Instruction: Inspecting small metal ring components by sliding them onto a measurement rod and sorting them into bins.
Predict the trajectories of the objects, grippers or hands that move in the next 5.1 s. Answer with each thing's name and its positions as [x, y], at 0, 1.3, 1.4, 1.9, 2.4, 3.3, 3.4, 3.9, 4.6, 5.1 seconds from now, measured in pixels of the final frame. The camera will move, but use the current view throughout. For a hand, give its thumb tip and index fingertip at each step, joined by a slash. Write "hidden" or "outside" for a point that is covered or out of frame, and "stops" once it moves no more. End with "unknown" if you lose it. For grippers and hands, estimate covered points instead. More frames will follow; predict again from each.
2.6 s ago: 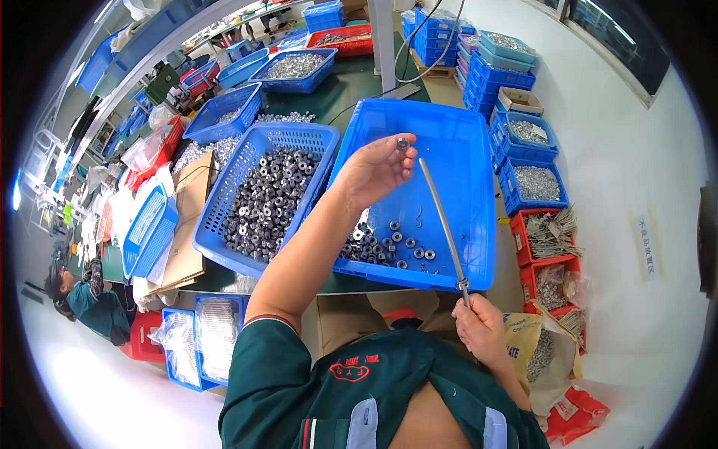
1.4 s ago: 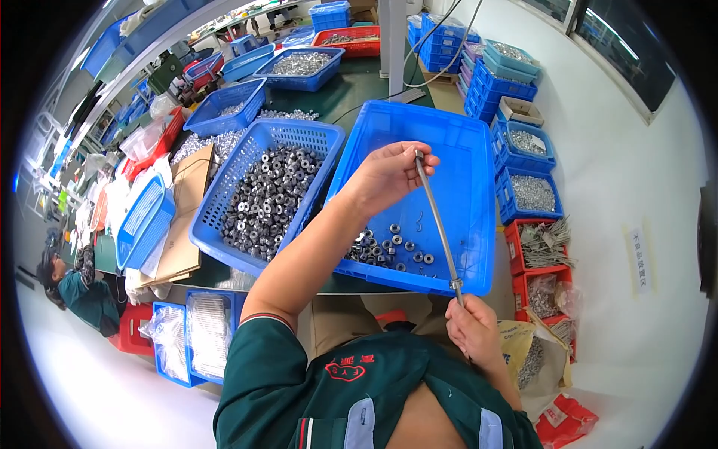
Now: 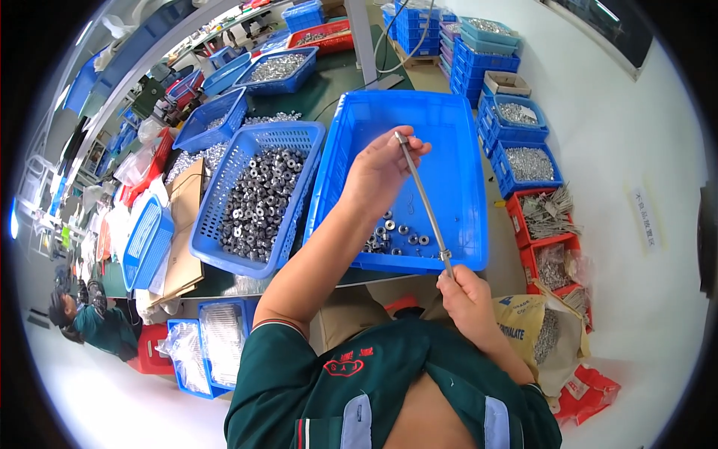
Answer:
long metal measurement rod: [433, 221] [402, 220] [398, 228] [404, 226] [402, 247] [460, 242] [456, 240] [450, 250] [446, 231] [460, 233]
small metal ring: [445, 255] [417, 247] [412, 252] hidden hidden hidden hidden hidden hidden hidden
small metal ring: hidden hidden hidden hidden hidden hidden hidden [407, 171] [432, 195] [459, 231]
left hand: [398, 137]/[409, 131] [288, 112]/[292, 114] [280, 151]/[279, 151] [411, 258]/[431, 248] [266, 206]/[270, 200] [388, 215]/[387, 208] [389, 212]/[387, 205] [405, 157]/[414, 167] [436, 192]/[435, 195] [390, 229]/[392, 219]
right hand: [444, 279]/[442, 289] [422, 268]/[422, 282] [419, 272]/[420, 286] [426, 272]/[427, 283] [434, 292]/[436, 299] [475, 298]/[475, 305] [473, 296]/[473, 303] [469, 300]/[468, 309] [461, 289]/[459, 303] [471, 285]/[467, 295]

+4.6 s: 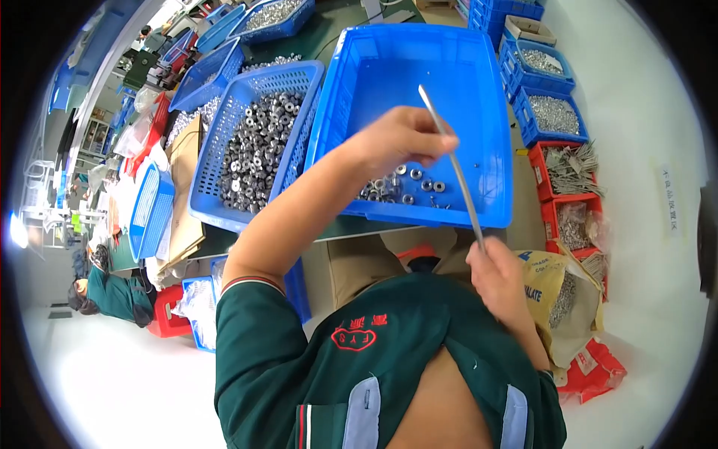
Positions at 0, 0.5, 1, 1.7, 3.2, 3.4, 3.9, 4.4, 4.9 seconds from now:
long metal measurement rod: [462, 182] [479, 185] [481, 183] [457, 191] [475, 190] [470, 195] [465, 203] [463, 205] [467, 185]
small metal ring: [447, 139] [477, 182] [480, 178] [457, 193] [477, 195] [472, 200] [466, 207] [466, 213] [467, 185]
small metal ring: hidden hidden hidden [408, 94] [474, 186] [468, 192] [462, 198] [463, 204] [463, 176]
small metal ring: hidden hidden hidden hidden hidden [414, 105] [416, 104] [410, 104] [449, 145]
left hand: [451, 136]/[450, 139] [401, 176]/[403, 164] [396, 126]/[400, 118] [397, 87]/[412, 86] [423, 142]/[428, 135] [410, 97]/[422, 100] [412, 94]/[418, 102] [408, 92]/[415, 100] [451, 141]/[455, 141]
right hand: [477, 251]/[475, 266] [489, 247]/[484, 257] [491, 243]/[486, 255] [474, 259]/[471, 269] [485, 255]/[484, 264] [484, 258]/[482, 268] [480, 262]/[477, 275] [483, 269]/[480, 280] [485, 245]/[479, 261]

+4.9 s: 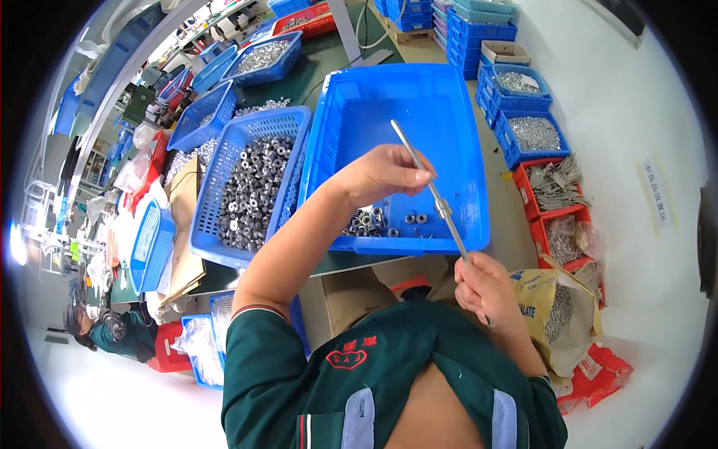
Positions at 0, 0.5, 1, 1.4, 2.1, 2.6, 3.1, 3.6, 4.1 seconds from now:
long metal measurement rod: [445, 212] [463, 216] [463, 219] [459, 226] [449, 229] [458, 218] [465, 221] [452, 224] hidden
small metal ring: [445, 212] [466, 222] [466, 226] [461, 233] [454, 239] [462, 227] [468, 229] [457, 234] hidden
small metal ring: [441, 204] [462, 214] [463, 218] [459, 226] [450, 232] [458, 218] [465, 221] [454, 227] hidden
small metal ring: [426, 177] [460, 206] [459, 210] [455, 217] [446, 224] [455, 210] [462, 213] [450, 220] hidden
small metal ring: [411, 219] [411, 219] [407, 185] [404, 156] [406, 164] [451, 202] [458, 205] [445, 212] hidden
small metal ring: [422, 219] [422, 219] [422, 219] [422, 219] [422, 219] [422, 219] [413, 180] [402, 139] [423, 166]
left hand: [427, 174]/[432, 173] [421, 192]/[428, 184] [409, 218]/[414, 209] [403, 149]/[409, 155] [414, 160]/[414, 165] [421, 199]/[429, 189] [421, 219]/[430, 210] [395, 131]/[401, 133] [418, 151]/[424, 152]
right hand: [467, 265]/[463, 281] [478, 262]/[473, 278] [478, 267]/[475, 280] [473, 274]/[472, 285] [469, 280]/[467, 293] [472, 268]/[470, 281] [477, 271]/[476, 281] [468, 277]/[468, 287] unknown

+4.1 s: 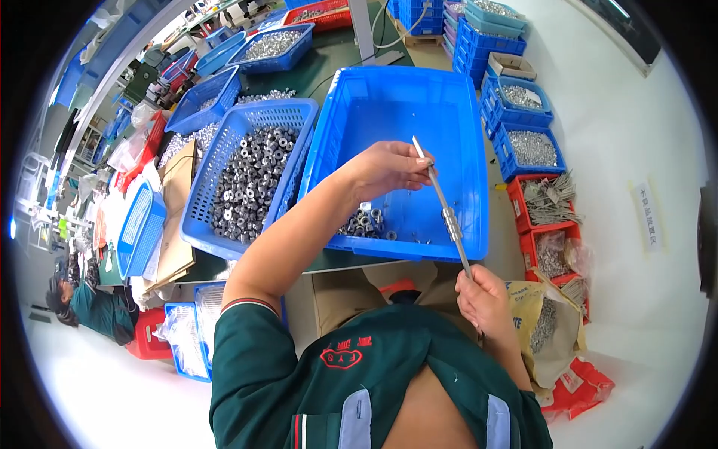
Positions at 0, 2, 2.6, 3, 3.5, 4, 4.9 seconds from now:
long metal measurement rod: hidden [449, 232] [443, 234] [442, 230] [439, 217] [437, 209] [451, 226]
small metal ring: hidden [456, 250] [453, 254] [451, 248] [447, 237] [444, 225] [458, 242]
small metal ring: hidden [452, 242] [450, 246] [448, 240] [444, 229] [441, 217] [455, 234]
small metal ring: hidden [450, 235] [445, 238] [443, 232] [441, 221] [437, 208] [451, 227]
small metal ring: hidden [447, 227] [442, 230] [440, 224] [438, 212] [434, 200] [448, 219]
small metal ring: [431, 172] [443, 219] [438, 223] [436, 216] [434, 204] [431, 192] [445, 212]
small metal ring: hidden [402, 147] [397, 145] [400, 143] [410, 151] [427, 179] [439, 201]
left hand: [425, 155]/[431, 157] [400, 134]/[412, 145] [395, 134]/[406, 148] [394, 133]/[409, 144] [409, 140]/[422, 155] [427, 171]/[437, 182] [383, 224]/[382, 214]

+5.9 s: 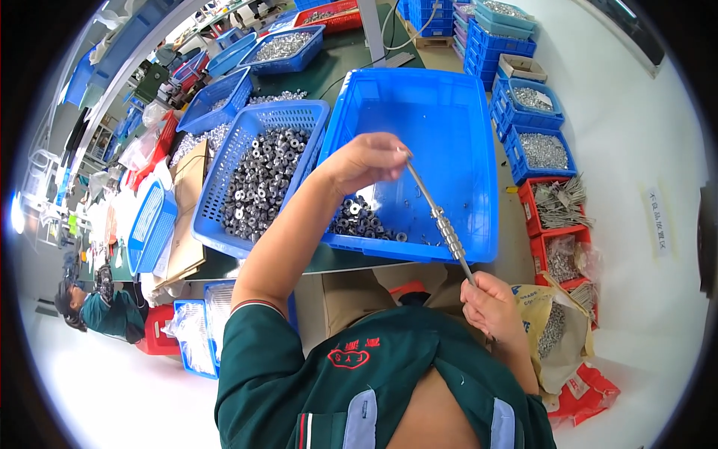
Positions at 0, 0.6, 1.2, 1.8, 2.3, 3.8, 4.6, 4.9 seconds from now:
long metal measurement rod: [451, 237] [460, 226] [458, 226] [453, 230] [448, 229] [455, 235] [448, 227] [462, 228]
small metal ring: [452, 239] [464, 235] [463, 237] [457, 238] [451, 235] [456, 239] [451, 231] [465, 232]
small metal ring: [448, 231] [460, 228] [460, 229] [453, 231] [447, 227] [452, 231] [446, 224] [461, 224]
small metal ring: [443, 223] [457, 219] [456, 221] [450, 222] [443, 220] [449, 223] [442, 215] [458, 216]
small metal ring: [438, 212] [451, 209] [451, 211] [445, 213] [438, 210] [444, 214] [438, 205] [453, 205]
small metal ring: [405, 158] [448, 202] [447, 203] [441, 206] [435, 202] [440, 206] [433, 197] [450, 198]
small metal ring: hidden hidden hidden [406, 148] [406, 148] [437, 199] [430, 190] [448, 190]
small metal ring: hidden hidden hidden hidden hidden [401, 148] [427, 182] [444, 183]
left hand: [406, 158]/[411, 159] [388, 215]/[393, 201] [384, 226]/[390, 216] [401, 143]/[408, 147] [400, 138]/[408, 141] [397, 141]/[407, 143] [425, 180]/[435, 178] [412, 210]/[419, 203]

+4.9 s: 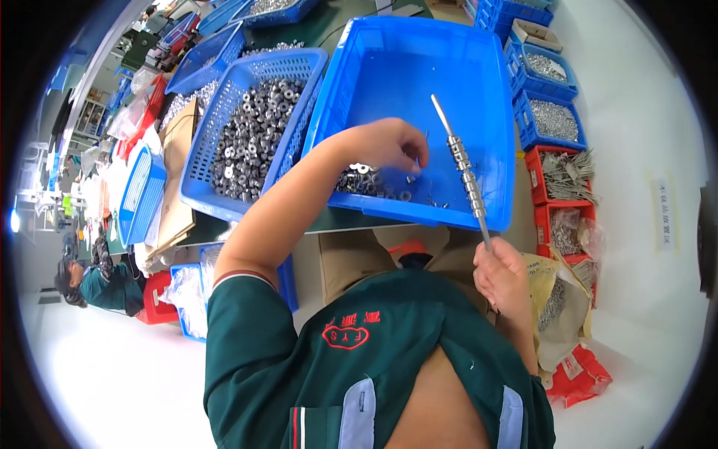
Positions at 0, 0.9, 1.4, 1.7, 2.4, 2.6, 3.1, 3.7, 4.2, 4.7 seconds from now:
long metal measurement rod: [472, 191] [461, 195] [455, 191] [455, 187] [463, 197] [465, 200] [466, 196] [468, 183] [471, 188] [469, 189]
small metal ring: [479, 212] [468, 217] [464, 214] [463, 207] [469, 214] [471, 216] [472, 214] [472, 201] [477, 208] [475, 210]
small metal ring: [477, 204] [466, 209] [460, 206] [460, 198] [466, 205] [467, 207] [469, 205] [470, 192] [474, 199] [472, 201]
small metal ring: [475, 195] [462, 200] [457, 198] [456, 190] [463, 196] [465, 198] [466, 196] [466, 183] [472, 190] [470, 192]
small metal ring: [471, 186] [459, 192] [453, 189] [454, 181] [460, 187] [462, 189] [463, 187] [464, 174] [469, 181] [467, 184]
small metal ring: [468, 177] [455, 183] [449, 179] [450, 172] [457, 179] [459, 181] [459, 178] [461, 164] [466, 173] [464, 175]
small metal ring: [463, 165] [450, 172] [444, 169] [445, 161] [452, 168] [454, 170] [455, 167] [458, 153] [462, 163] [460, 165]
small metal ring: [460, 157] [447, 164] [440, 161] [441, 153] [448, 159] [451, 161] [452, 159] [454, 144] [458, 154] [457, 156]
small metal ring: [458, 148] [444, 155] [437, 152] [438, 144] [445, 151] [447, 154] [449, 151] [452, 135] [455, 146] [453, 148]
small metal ring: [454, 140] [441, 148] [433, 145] [434, 137] [441, 144] [444, 146] [445, 143] [449, 126] [452, 139] [451, 140]
small metal ring: hidden [412, 102] [409, 99] [430, 127] [438, 135] [440, 138] [442, 134] [446, 118] [449, 131] [447, 132]
small metal ring: hidden hidden hidden hidden hidden hidden [424, 97] [442, 109] [445, 123] [444, 124]
left hand: [416, 168]/[424, 161] [406, 96]/[408, 95] [402, 88]/[404, 89] [428, 115]/[431, 107] [354, 131]/[353, 130] [376, 115]/[376, 110] [420, 83]/[422, 83] [436, 98]/[442, 97] [367, 159]/[375, 149] [371, 148]/[374, 140]
right hand: [481, 254]/[479, 263] [473, 255]/[472, 266] [469, 254]/[469, 263] [468, 248]/[466, 258] unknown

